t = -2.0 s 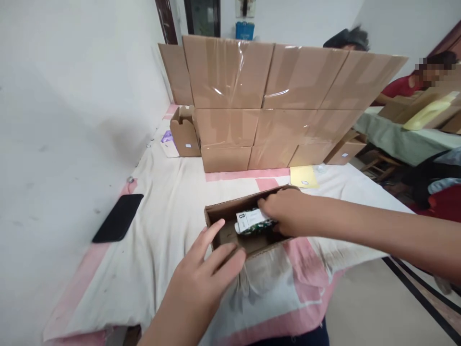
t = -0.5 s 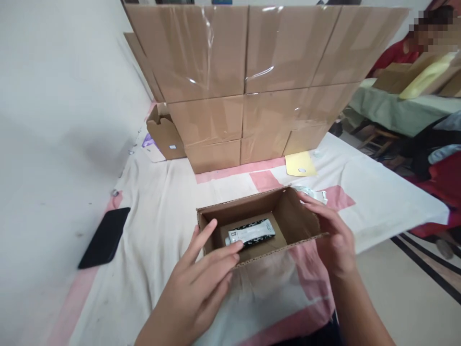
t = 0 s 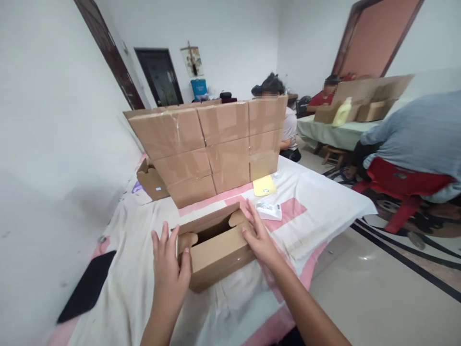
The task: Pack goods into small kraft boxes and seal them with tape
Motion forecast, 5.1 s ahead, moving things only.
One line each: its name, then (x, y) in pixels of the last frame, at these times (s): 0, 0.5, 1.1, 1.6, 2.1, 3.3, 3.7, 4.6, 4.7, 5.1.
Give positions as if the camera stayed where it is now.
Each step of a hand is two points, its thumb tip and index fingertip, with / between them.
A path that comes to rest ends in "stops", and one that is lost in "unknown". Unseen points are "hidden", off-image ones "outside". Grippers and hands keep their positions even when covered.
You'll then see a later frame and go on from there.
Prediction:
strip of clear tape: hidden hidden hidden hidden hidden (283, 206) (284, 207) (285, 204) (277, 204) (231, 219)
left hand: (186, 246)/(182, 225) (215, 260)/(209, 235) (215, 261)/(208, 235) (215, 261)/(208, 235) (217, 260)/(207, 236) (219, 259)/(208, 234) (219, 259)/(207, 235) (223, 258)/(212, 237) (228, 261)/(216, 240) (222, 259)/(214, 240)
right hand: (242, 227)/(249, 200) (267, 211)/(261, 201) (272, 207)/(276, 207) (270, 206)/(273, 206) (270, 207)/(272, 205) (282, 208)/(284, 211) (285, 209)/(287, 211) (283, 203)/(289, 207) (278, 203)/(282, 204) (237, 223)/(236, 218)

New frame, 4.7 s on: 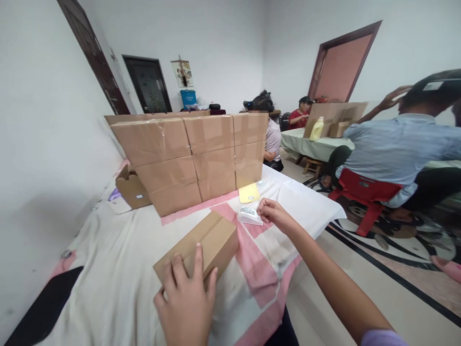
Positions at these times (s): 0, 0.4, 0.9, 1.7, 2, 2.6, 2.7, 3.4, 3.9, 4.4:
strip of clear tape: (257, 210) (213, 224) (206, 227) (209, 228) (206, 230) (214, 229) stops
left hand: (208, 269)/(198, 247) (203, 267)/(196, 248) (203, 270)/(197, 247) (205, 268)/(197, 248) (206, 269)/(199, 247) (202, 270)/(200, 248) (200, 270)/(199, 248) (189, 276)/(193, 250) unknown
right hand: (258, 209)/(262, 210) (219, 229)/(218, 224) (207, 228)/(206, 209) (208, 231)/(210, 212) (208, 233)/(227, 234) (205, 219)/(218, 214) (205, 214)/(216, 213) (230, 207)/(231, 216) (249, 197)/(251, 199) (248, 189)/(249, 192)

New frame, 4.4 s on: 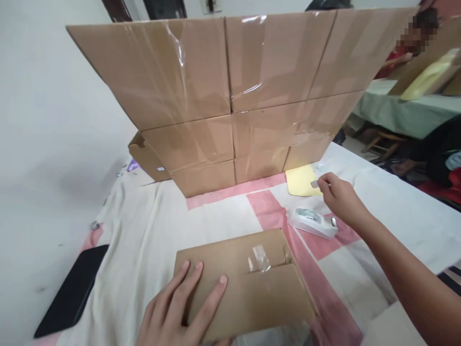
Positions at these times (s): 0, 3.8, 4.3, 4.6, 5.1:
small kraft box: (243, 286) hidden hidden hidden (201, 238)
small white sticker: (315, 184) (251, 212) (250, 214) (248, 216) (247, 221)
right hand: (316, 182)/(314, 186) (254, 254)/(244, 215) (254, 257)/(243, 216) (251, 262)/(244, 218) (253, 260)/(244, 221)

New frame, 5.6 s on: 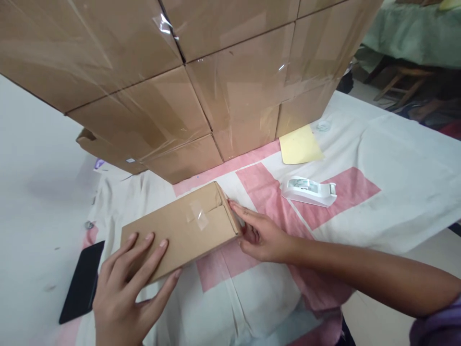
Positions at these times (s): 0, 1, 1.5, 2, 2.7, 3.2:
small kraft box: (181, 229) (186, 228) (186, 228) (191, 229) (195, 253) (205, 237)
small white sticker: (230, 201) hidden hidden hidden hidden (244, 218)
small white sticker: (130, 160) (130, 160) (131, 162) (127, 163) (209, 152) (312, 139)
left hand: (172, 265)/(163, 244) (109, 186)/(125, 188) (134, 161)/(129, 166) (135, 162)/(129, 165) (201, 228)/(206, 232) (206, 218)/(209, 198)
right hand: (240, 241)/(230, 201) (238, 243)/(227, 211) (237, 240)/(227, 211) (239, 238)/(227, 212) (246, 235)/(237, 207) (313, 143)/(302, 146)

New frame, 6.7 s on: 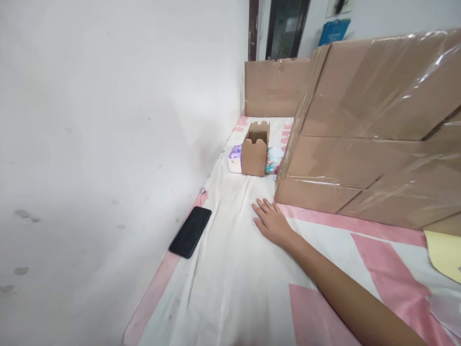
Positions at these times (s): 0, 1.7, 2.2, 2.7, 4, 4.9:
small kraft box: (256, 149) (251, 148) (214, 138) (410, 322) outside outside
purple tissue pack: (236, 159) (233, 155) hidden hidden outside hidden
right hand: (256, 218)/(253, 205) (252, 157)/(261, 149) (219, 188)/(217, 183) outside/(390, 344) outside unknown

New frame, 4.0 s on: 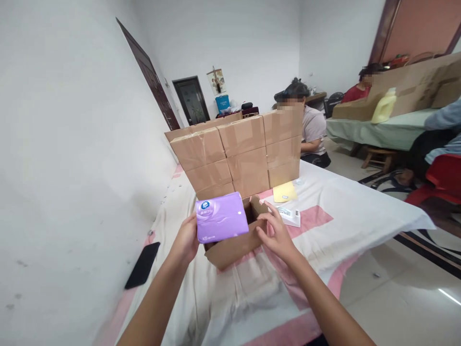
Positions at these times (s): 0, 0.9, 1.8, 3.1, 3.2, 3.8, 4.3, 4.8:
small kraft box: (238, 240) (233, 244) (224, 236) (242, 257) (241, 255) (242, 250) stops
purple tissue pack: (222, 217) (226, 212) (221, 229) (237, 248) (237, 248) hidden hidden hidden
left hand: (208, 217)/(208, 215) (203, 217)/(205, 212) (216, 252)/(222, 255) (219, 262)/(213, 239) (213, 256)/(208, 237) (238, 268)/(233, 242) stops
right hand: (259, 228)/(256, 222) (241, 223)/(217, 191) (234, 230)/(222, 225) (264, 259)/(256, 242) (267, 248)/(261, 231) (284, 221)/(277, 220) (287, 213)/(289, 212) (292, 212)/(297, 209)

